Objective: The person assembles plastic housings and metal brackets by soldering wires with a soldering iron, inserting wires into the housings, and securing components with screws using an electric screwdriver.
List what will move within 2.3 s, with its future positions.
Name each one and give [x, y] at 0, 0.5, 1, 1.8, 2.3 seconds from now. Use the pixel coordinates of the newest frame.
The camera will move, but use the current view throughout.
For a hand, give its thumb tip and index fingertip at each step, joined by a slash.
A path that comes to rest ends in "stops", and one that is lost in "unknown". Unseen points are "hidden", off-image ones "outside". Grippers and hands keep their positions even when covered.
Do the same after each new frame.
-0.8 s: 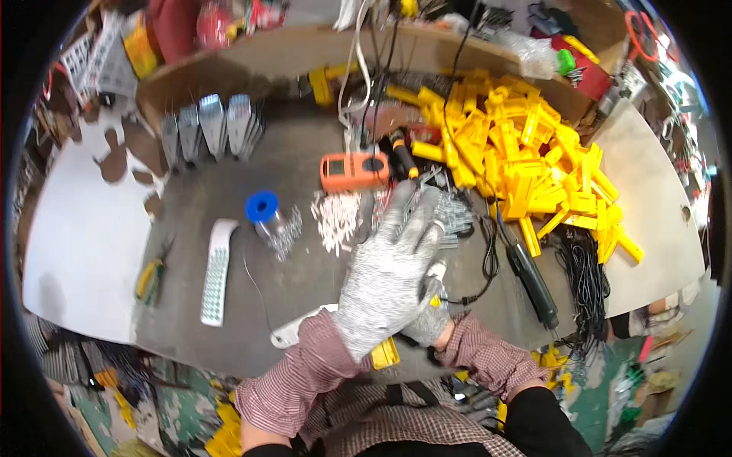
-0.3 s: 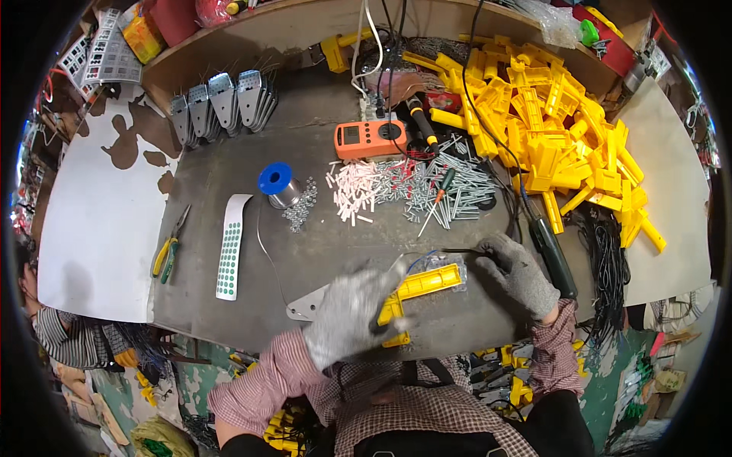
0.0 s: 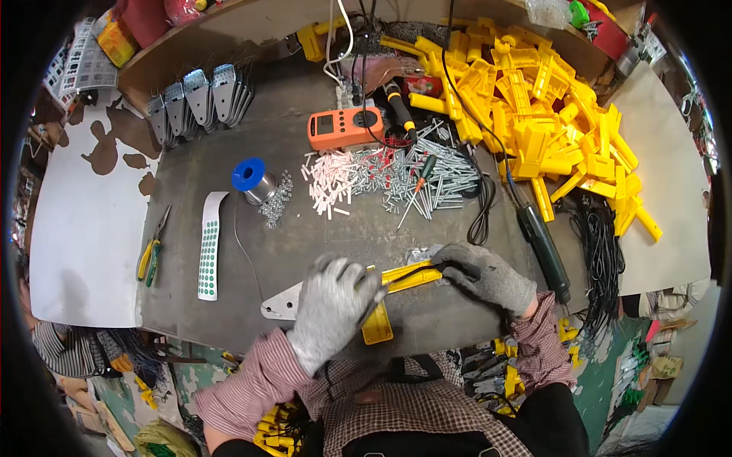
black power cord: [478, 226] [478, 230] [479, 231] [478, 228] [471, 240]
left hand: [379, 301]/[373, 278] [369, 318]/[390, 292] [386, 341]/[378, 308] [412, 318]/[402, 280] [414, 316]/[401, 276]
right hand: [445, 275]/[438, 260] [444, 282]/[434, 265] [397, 296]/[375, 278] [460, 276]/[452, 262] [449, 98]/[448, 92]

